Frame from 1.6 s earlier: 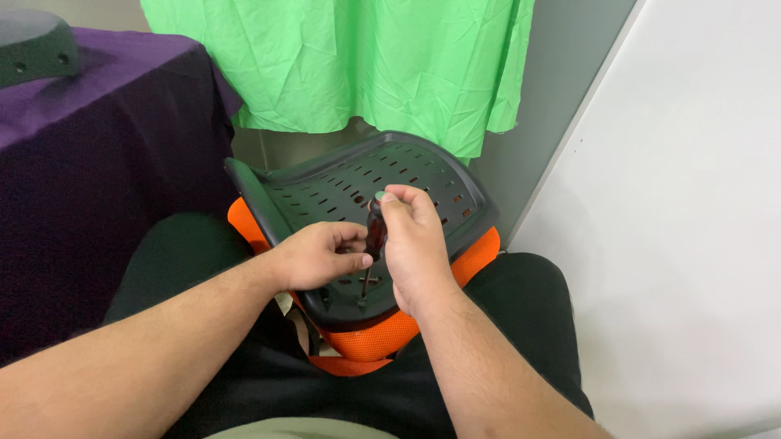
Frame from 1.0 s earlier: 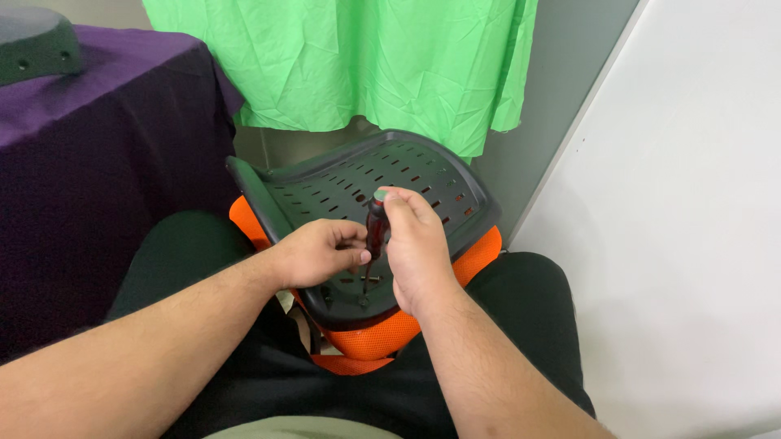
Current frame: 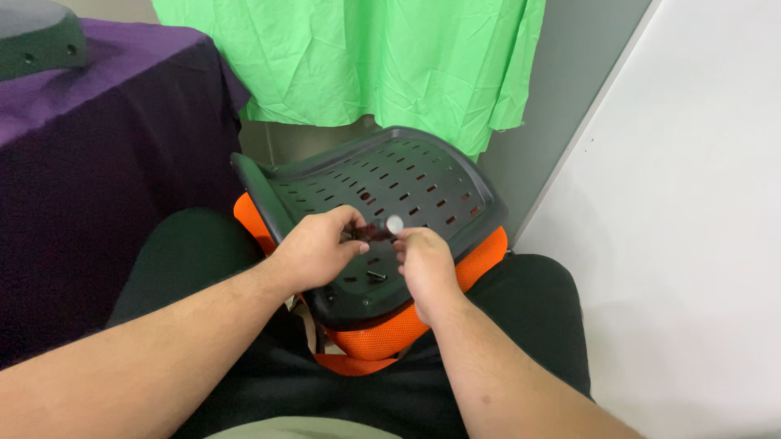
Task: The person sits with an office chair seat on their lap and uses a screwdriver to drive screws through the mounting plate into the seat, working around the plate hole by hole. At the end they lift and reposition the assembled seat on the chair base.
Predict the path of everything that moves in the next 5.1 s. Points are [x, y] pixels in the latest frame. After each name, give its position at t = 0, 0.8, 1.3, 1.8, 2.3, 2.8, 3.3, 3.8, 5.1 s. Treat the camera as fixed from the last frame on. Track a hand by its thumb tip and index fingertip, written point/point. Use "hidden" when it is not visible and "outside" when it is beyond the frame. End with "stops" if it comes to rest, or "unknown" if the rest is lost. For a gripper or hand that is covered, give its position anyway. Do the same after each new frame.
red and black screwdriver: [372, 229] [331, 203] [330, 204] [299, 199] [263, 183] [277, 187] [267, 178] [220, 170] [230, 179]
black perforated plastic chair shell: [370, 211] [370, 211] [370, 211] [371, 220] [376, 217] [374, 216] [359, 204] [356, 207] [347, 203]
orange mesh chair seat: [372, 272] [372, 272] [372, 272] [371, 278] [373, 276] [368, 274] [349, 263] [348, 270] [340, 264]
left hand: [364, 249]/[357, 230] [355, 223]/[350, 209] [354, 223]/[350, 211] [327, 211]/[318, 205] [291, 190]/[286, 185] [306, 199]/[296, 194] [299, 187]/[289, 182] [247, 177]/[246, 169] [243, 186]/[240, 173]
right hand: [410, 234]/[393, 233] [379, 299]/[371, 281] [384, 290]/[380, 279] [394, 280]/[387, 275] [316, 234]/[328, 222] [307, 245]/[323, 250] [304, 236]/[322, 226] [285, 238]/[300, 207] [294, 229]/[300, 210]

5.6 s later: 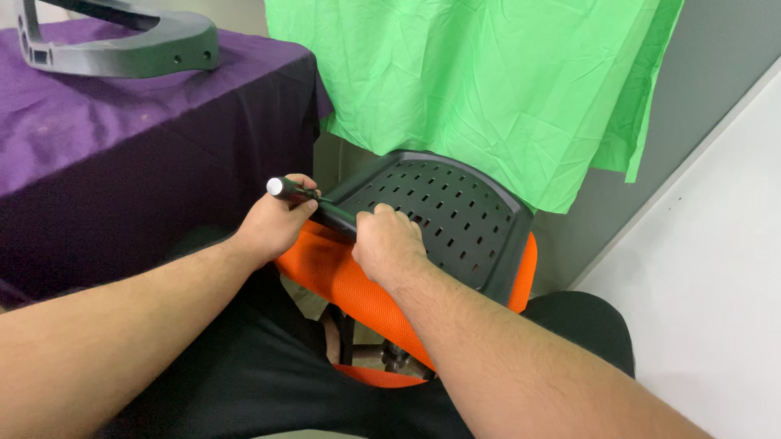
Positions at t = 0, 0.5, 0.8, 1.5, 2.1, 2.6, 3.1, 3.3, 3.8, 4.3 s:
red and black screwdriver: [300, 194] [305, 198] [306, 198] [305, 199] [343, 215] [356, 217] [358, 224] [365, 225] [376, 233] [382, 246]
orange mesh chair seat: [400, 283] [402, 283] [400, 284] [394, 275] [410, 274] [418, 280] [418, 286] [420, 286] [422, 288] [423, 295]
left hand: [312, 204]/[314, 192] [315, 209]/[313, 194] [316, 208]/[313, 192] [322, 219]/[319, 211] [363, 240]/[364, 232] [377, 232]/[378, 232] [378, 234]/[381, 236] [385, 237]/[386, 236] [399, 242]/[399, 240] [405, 256]/[408, 255]
right hand: [362, 246]/[368, 234] [362, 248]/[365, 231] [362, 251]/[362, 232] [384, 259]/[381, 236] [426, 272]/[426, 240] [453, 279]/[453, 241] [461, 285]/[459, 268] [453, 270]/[455, 257] [435, 262]/[455, 259] [478, 269]/[482, 261]

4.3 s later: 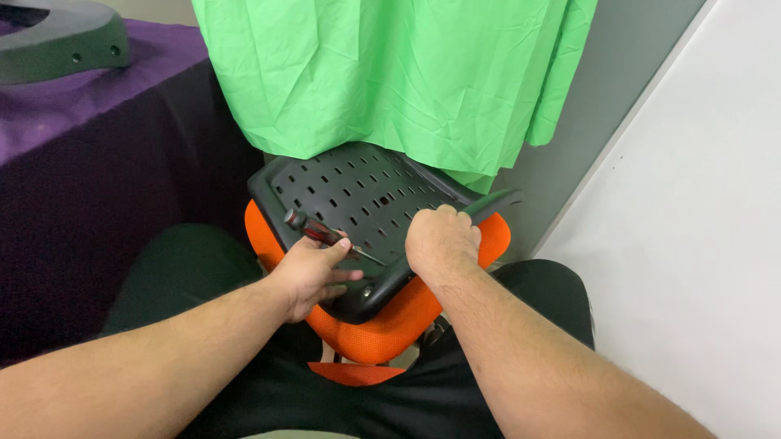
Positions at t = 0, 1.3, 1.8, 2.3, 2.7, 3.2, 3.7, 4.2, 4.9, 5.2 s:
red and black screwdriver: [325, 234] [342, 239] [350, 252] [375, 231] [383, 222] [386, 209] [389, 209] [391, 212] [373, 219] [378, 219]
left hand: [349, 241]/[353, 240] [354, 262]/[350, 248] [349, 270]/[358, 253] [371, 286]/[376, 284] [373, 294]/[375, 288] [376, 313]/[372, 296] [359, 290]/[376, 292] [360, 287]/[374, 290] [362, 282]/[366, 291] [360, 287]/[366, 292]
right hand: [422, 244]/[426, 236] [367, 263]/[369, 264] [342, 266]/[339, 237] [361, 237]/[372, 232] [367, 221]/[384, 211] [369, 204]/[397, 182] [370, 202]/[398, 177] [373, 205]/[402, 181] [361, 225]/[363, 160] [361, 215]/[363, 173]

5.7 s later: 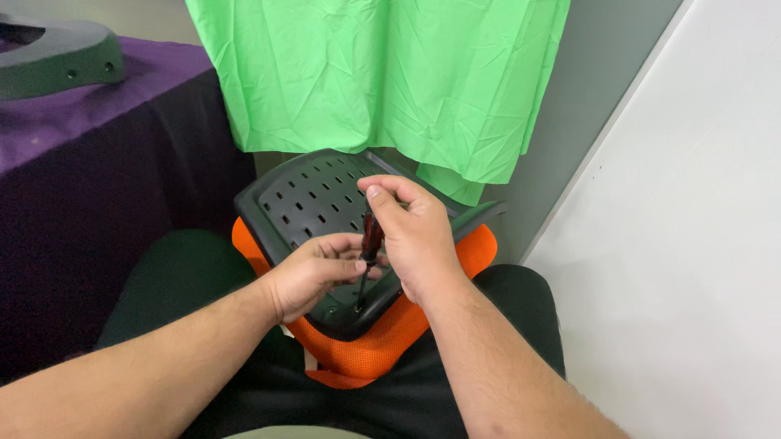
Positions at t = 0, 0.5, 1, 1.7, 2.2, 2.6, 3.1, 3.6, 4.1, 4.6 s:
red and black screwdriver: [371, 238] [369, 233] [365, 229] [364, 224] stops
left hand: [361, 265]/[380, 248] [354, 230]/[375, 236] [360, 235]/[375, 244] [357, 240]/[375, 239] [353, 238]/[371, 239] [358, 243]/[365, 237] stops
right hand: [374, 190]/[360, 186] [387, 184]/[367, 174] [367, 184]/[358, 172] [366, 178]/[355, 168] [378, 177]/[360, 164] [373, 168]/[362, 171] [373, 169]/[361, 182] [372, 170]/[359, 181] [366, 176]/[356, 184] [372, 173]/[357, 183]

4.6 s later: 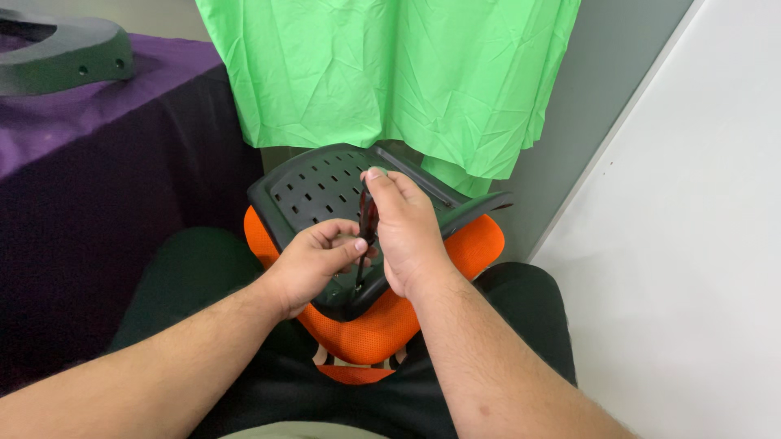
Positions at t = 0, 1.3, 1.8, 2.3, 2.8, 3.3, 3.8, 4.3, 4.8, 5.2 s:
small metal screw: [359, 288] [359, 288] [359, 288] [359, 288] [359, 288] [359, 288] [359, 288] [359, 288] [377, 290] [374, 291]
left hand: [362, 241]/[372, 235] [377, 254]/[386, 249] [368, 241]/[381, 238] [361, 236]/[383, 235] [370, 241]/[382, 232] [370, 239]/[382, 241] [366, 239]/[383, 235] [374, 269]/[380, 256] [368, 294]/[362, 292] [371, 295]/[366, 288]
right hand: [377, 170]/[362, 180] [384, 167]/[381, 158] [371, 172]/[364, 164] [386, 169]/[367, 160] [377, 168]/[369, 153] [371, 169]/[366, 156] [390, 163]/[368, 152] [375, 177]/[367, 169] [385, 181]/[371, 160] [370, 186]/[372, 153]

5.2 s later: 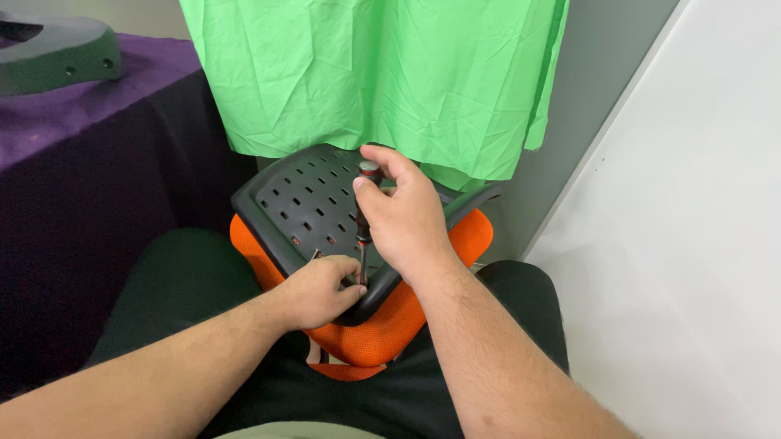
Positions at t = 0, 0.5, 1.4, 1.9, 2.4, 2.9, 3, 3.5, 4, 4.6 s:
red and black screwdriver: [364, 217] [360, 216] [356, 215] [357, 212] [360, 210] [361, 210] [358, 212] [355, 211] [354, 209] [352, 199]
left hand: [362, 292]/[357, 286] [357, 293]/[349, 290] [357, 235]/[369, 232] [355, 232]/[370, 224] [358, 235]/[370, 227] [355, 234]/[369, 233] [358, 234]/[369, 230] [350, 229]/[364, 224] [357, 256]/[361, 236] [353, 290]/[345, 290]
right hand: [358, 182]/[360, 150] [357, 183]/[356, 156] [358, 169]/[357, 163] [366, 166]/[352, 178] [374, 163]/[354, 184] [379, 167]/[355, 185] [366, 169]/[355, 176] [360, 170]/[349, 177] [347, 183]/[350, 174] [339, 198]/[340, 171]

